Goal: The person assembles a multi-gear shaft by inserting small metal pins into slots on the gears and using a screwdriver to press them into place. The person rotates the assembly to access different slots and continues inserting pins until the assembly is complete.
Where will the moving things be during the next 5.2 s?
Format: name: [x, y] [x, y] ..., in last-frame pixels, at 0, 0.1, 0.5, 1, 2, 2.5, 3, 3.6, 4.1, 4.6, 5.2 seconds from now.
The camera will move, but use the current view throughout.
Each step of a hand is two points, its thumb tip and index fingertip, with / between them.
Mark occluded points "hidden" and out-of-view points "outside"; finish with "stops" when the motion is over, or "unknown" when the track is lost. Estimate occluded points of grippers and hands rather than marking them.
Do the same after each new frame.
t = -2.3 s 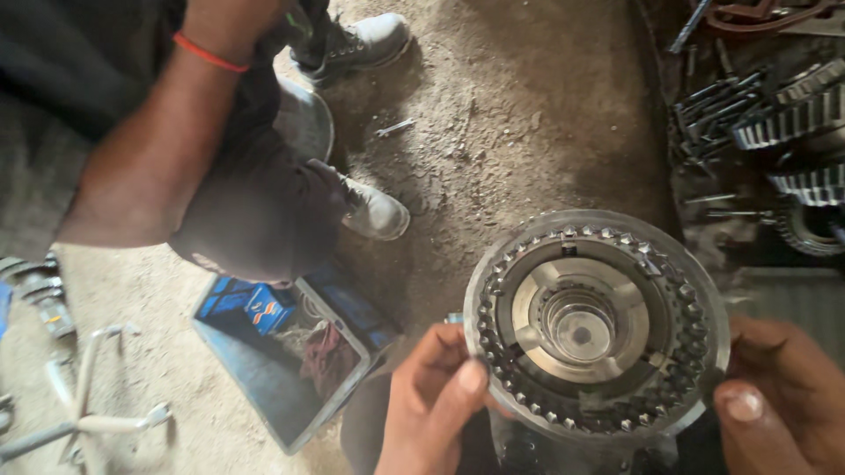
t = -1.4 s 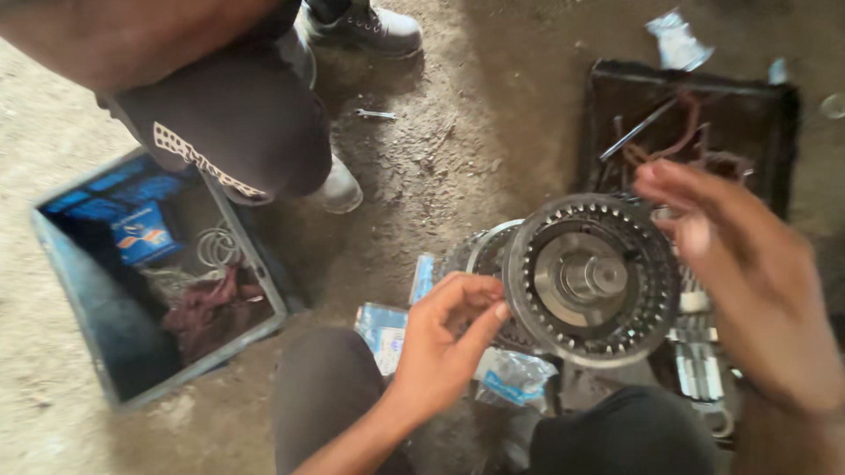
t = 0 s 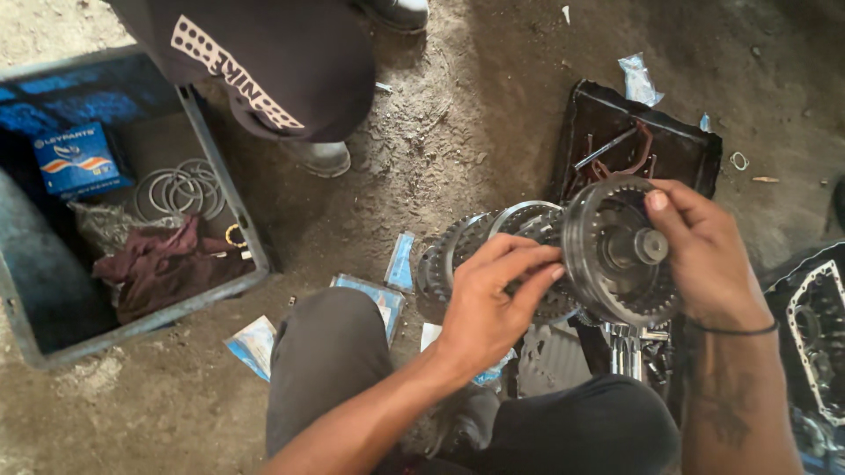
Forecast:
steel multi-gear shaft assembly: [568, 259] [563, 258] [573, 246] [651, 235] [612, 240] [641, 233] [672, 239] [660, 257] [682, 259] [674, 256] [686, 252]
left hand: [557, 274]/[555, 253] [555, 273]/[555, 251] [561, 267]/[560, 247] [554, 270]/[556, 253] [531, 268]/[528, 253] [577, 258]/[547, 239] [585, 251]/[555, 232] [606, 192]/[585, 171] [670, 177]/[663, 181] [641, 180]/[647, 180] [647, 178]/[647, 174]
right hand: [651, 198]/[630, 191] [650, 198]/[630, 190] [650, 193]/[629, 187] [666, 192]/[645, 184] [638, 193]/[634, 174] [656, 195]/[644, 176] [677, 191]/[649, 180] [690, 185]/[642, 184] [670, 186]/[622, 192] [666, 185]/[618, 187] [684, 179]/[634, 175]

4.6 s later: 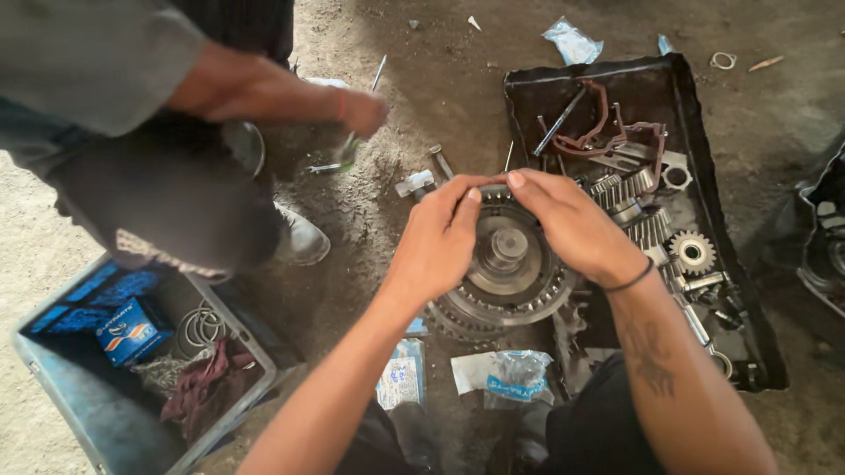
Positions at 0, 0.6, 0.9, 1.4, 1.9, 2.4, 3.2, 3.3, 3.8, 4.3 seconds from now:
steel multi-gear shaft assembly: [502, 261] [496, 259] [494, 263] [499, 262] [499, 262] [483, 284] [522, 267] [536, 266] [533, 278] [525, 264]
left hand: [474, 189]/[494, 180] [472, 187]/[486, 176] [473, 189]/[486, 179] [477, 140]/[471, 134] [491, 201]/[462, 155] [467, 200]/[481, 192] [541, 329]/[531, 177] [537, 329]/[529, 179] [537, 329]/[528, 186] [537, 314]/[534, 183]
right hand: [512, 177]/[487, 191] [515, 169]/[486, 178] [509, 176]/[484, 183] [525, 142]/[515, 148] [511, 186]/[514, 159] [509, 185]/[474, 194] [555, 155]/[522, 143] [597, 138]/[559, 117] [497, 198]/[515, 96] [497, 203]/[514, 91]

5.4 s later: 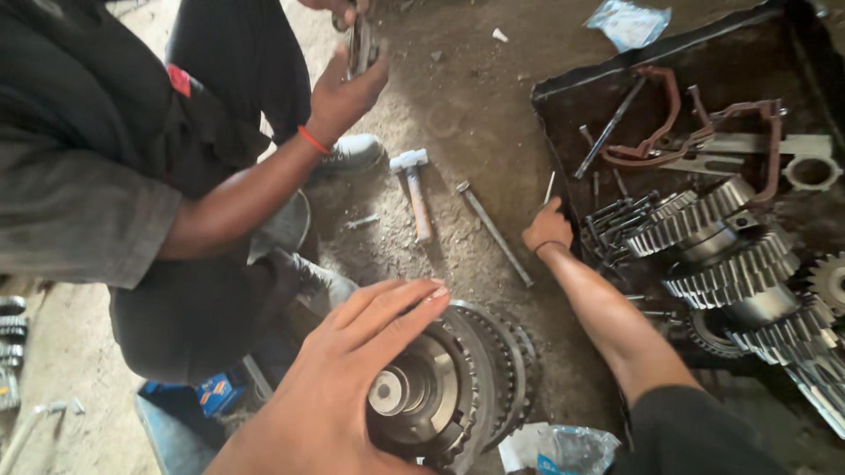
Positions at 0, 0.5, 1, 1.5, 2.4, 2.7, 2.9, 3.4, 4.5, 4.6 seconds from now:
steel multi-gear shaft assembly: [442, 385] [425, 424] [411, 456] outside outside outside outside outside outside outside
dark green-handled flat screwdriver: [548, 195] [561, 231] [680, 360] outside outside outside outside outside outside outside
left hand: outside/[444, 298] outside/[434, 301] outside/[440, 328] outside/[467, 324] outside/[534, 392] outside/[526, 442] outside/[515, 415] outside/[513, 375] outside/[544, 405] outside/[546, 391]
right hand: [528, 229]/[556, 207] [614, 252]/[578, 236] [744, 401]/[717, 369] outside outside outside outside outside outside outside

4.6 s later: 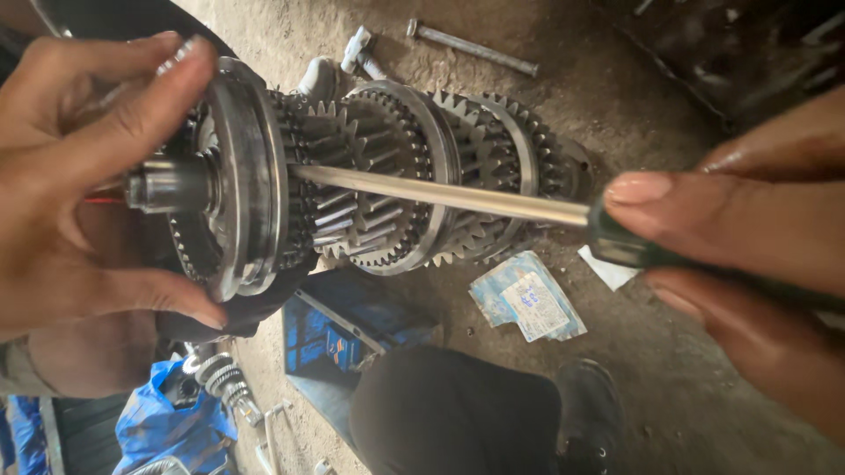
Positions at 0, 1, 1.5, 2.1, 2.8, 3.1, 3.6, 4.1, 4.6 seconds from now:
steel multi-gear shaft assembly: [370, 178] [372, 194] [378, 207] [386, 212] [375, 221] [314, 250] [265, 294] [275, 289] [288, 289]
dark green-handled flat screwdriver: [574, 214] [564, 235] [572, 259] [594, 291] [558, 308] [799, 156] hidden hidden [312, 181]
left hand: [215, 320]/[200, 64] [192, 343]/[213, 72] [202, 346]/[227, 86] [235, 370]/[258, 123] [258, 368]/[288, 141] [228, 384]/[255, 127] [232, 372]/[254, 153] [251, 364]/[268, 119] [257, 366]/[243, 110]
right hand: [639, 284]/[624, 231] [617, 324]/[608, 275] [631, 344]/[604, 284] [649, 368]/[625, 336] [628, 375]/[628, 323] [544, 402]/[554, 319] outside outside/[60, 225] [305, 249]/[333, 205]

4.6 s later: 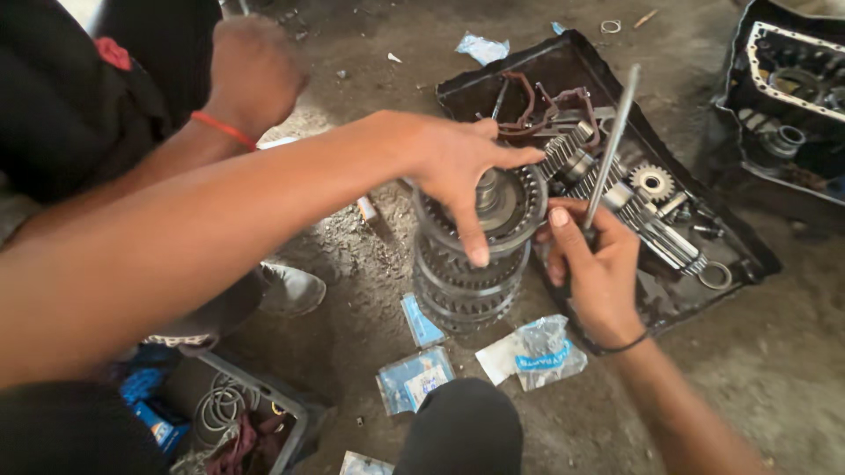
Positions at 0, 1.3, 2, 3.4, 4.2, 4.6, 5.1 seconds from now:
steel multi-gear shaft assembly: [475, 237] [495, 223] [481, 209] [497, 205] [497, 216] [508, 212] [490, 220]
dark green-handled flat screwdriver: [597, 191] [512, 151] [480, 156] hidden [433, 220] [441, 199] [309, 237]
left hand: [466, 267]/[537, 149] [478, 276]/[508, 127] [533, 230]/[398, 186] [517, 212]/[417, 172] [524, 208]/[420, 177] [531, 205]/[420, 173] [517, 213]/[407, 187]
right hand: [559, 214]/[550, 207] [523, 182]/[507, 188] [489, 184]/[483, 191] [406, 252]/[406, 258] [437, 225]/[436, 234] [425, 176]/[414, 195] [392, 254]/[365, 244]

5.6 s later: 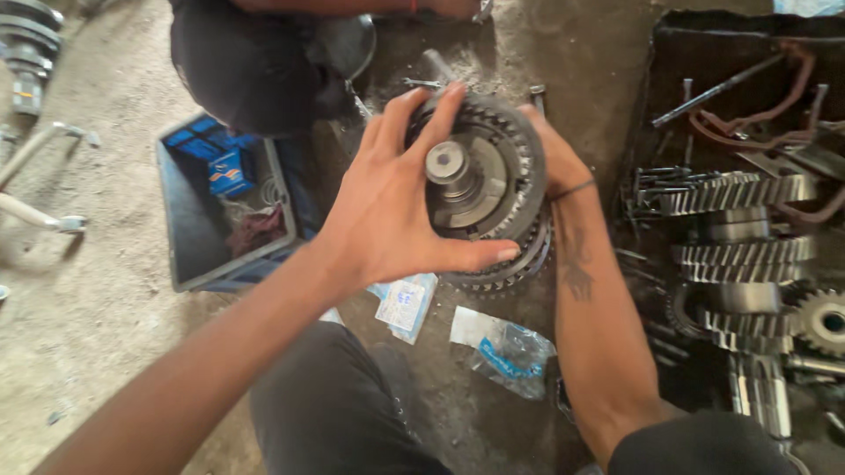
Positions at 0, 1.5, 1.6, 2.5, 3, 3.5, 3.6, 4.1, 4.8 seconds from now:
steel multi-gear shaft assembly: [478, 191] [493, 186] [493, 182] [535, 173] [512, 145] [501, 145] [503, 143] [497, 152] [497, 159]
dark green-handled flat screwdriver: [442, 69] [635, 122] [625, 117] [647, 179] [572, 286] [570, 251] [566, 239] [556, 226] [564, 211]
left hand: [497, 255]/[449, 87] [524, 255]/[517, 44] [534, 241]/[506, 45] [481, 244]/[475, 52] [453, 237]/[443, 36] [433, 216]/[426, 18] [433, 218]/[433, 20] [433, 227]/[423, 30] [432, 236]/[421, 38]
right hand: [479, 143]/[464, 128] [564, 130]/[559, 77] [559, 120]/[552, 72] [650, 205]/[654, 148] [593, 272]/[593, 236] [611, 286]/[615, 221] [606, 279]/[611, 214] [595, 258]/[596, 202] [600, 227]/[596, 194]

